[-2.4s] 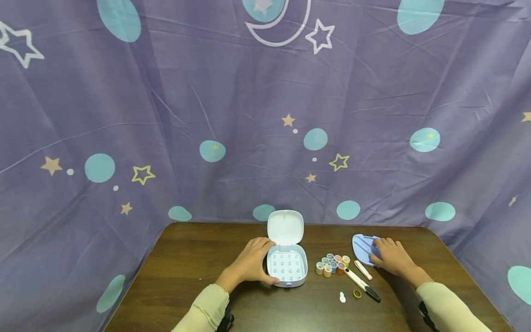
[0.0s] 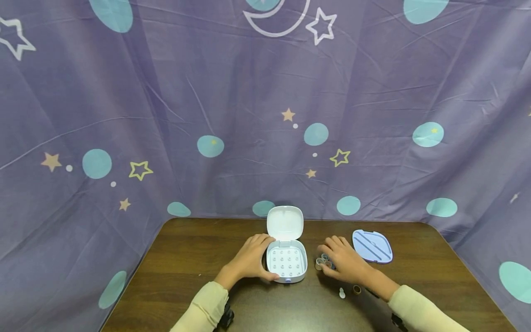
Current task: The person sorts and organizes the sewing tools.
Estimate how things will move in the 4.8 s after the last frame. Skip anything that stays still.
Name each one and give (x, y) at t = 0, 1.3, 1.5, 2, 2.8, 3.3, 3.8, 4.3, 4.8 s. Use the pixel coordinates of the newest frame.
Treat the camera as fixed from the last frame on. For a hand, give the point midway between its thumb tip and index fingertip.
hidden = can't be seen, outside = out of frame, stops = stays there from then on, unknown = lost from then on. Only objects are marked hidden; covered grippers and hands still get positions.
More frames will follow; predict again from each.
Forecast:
gray-green thread spool: (319, 264) (318, 264) (319, 265) (317, 266) (315, 266) (314, 264) (313, 262) (310, 256) (301, 247)
right hand: (313, 258) (313, 262) (314, 263) (312, 263) (310, 264) (309, 261) (309, 260) (306, 254) (294, 246)

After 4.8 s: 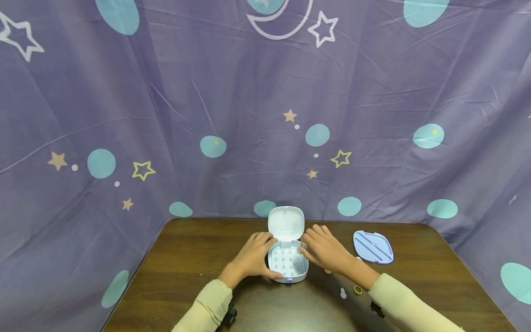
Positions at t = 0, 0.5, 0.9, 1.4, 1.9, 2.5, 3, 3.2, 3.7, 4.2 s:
gray-green thread spool: (302, 247) (293, 241) (286, 242) (281, 246) (279, 251) (277, 255) hidden hidden hidden hidden
right hand: (296, 246) (286, 240) (278, 242) (273, 247) (271, 253) (268, 256) stops

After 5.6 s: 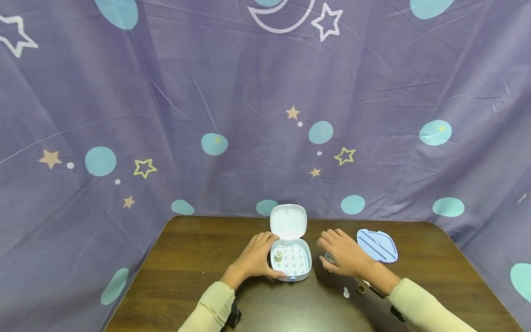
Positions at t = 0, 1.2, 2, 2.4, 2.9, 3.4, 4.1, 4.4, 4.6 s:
peach thread spool: hidden (330, 267) (329, 268) (328, 269) (328, 269) (327, 267) (322, 259) (316, 251) (311, 247)
right hand: (314, 252) (325, 265) (323, 268) (324, 268) (324, 269) (323, 267) (318, 258) (312, 250) (307, 246)

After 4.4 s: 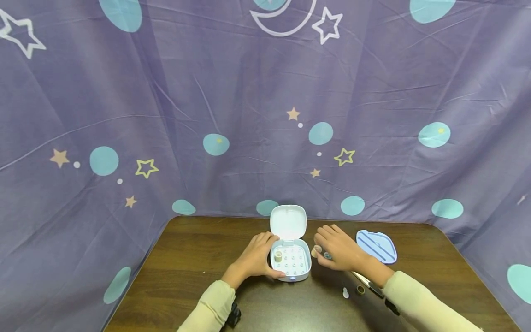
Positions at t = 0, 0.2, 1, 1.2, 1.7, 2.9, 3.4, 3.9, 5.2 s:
peach thread spool: (316, 251) (311, 247) (292, 238) (291, 238) (290, 243) (287, 251) (287, 254) stops
right hand: (312, 250) (307, 246) (287, 236) (286, 236) (285, 241) (281, 249) stops

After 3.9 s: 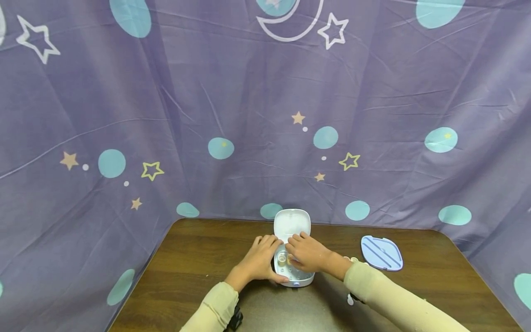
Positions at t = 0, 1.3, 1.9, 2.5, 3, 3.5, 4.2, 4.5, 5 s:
right hand: (284, 255) (283, 256) (283, 257) (283, 258) (283, 258) (283, 255) (301, 241) (310, 244) (321, 249)

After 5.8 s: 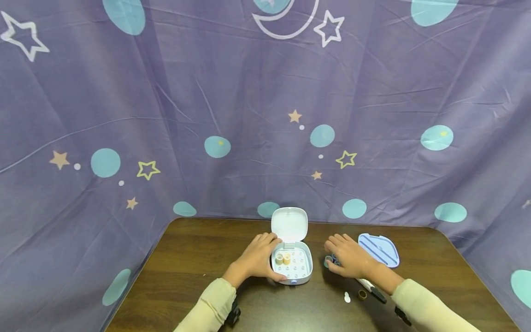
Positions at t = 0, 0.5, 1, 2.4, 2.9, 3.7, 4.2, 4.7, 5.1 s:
light teal thread spool: (328, 262) (328, 261) (328, 262) (326, 263) (325, 263) (324, 263) (322, 257) (319, 247) (312, 242)
right hand: (321, 258) (324, 261) (325, 261) (323, 263) (322, 263) (322, 262) (318, 257) (317, 246) (308, 240)

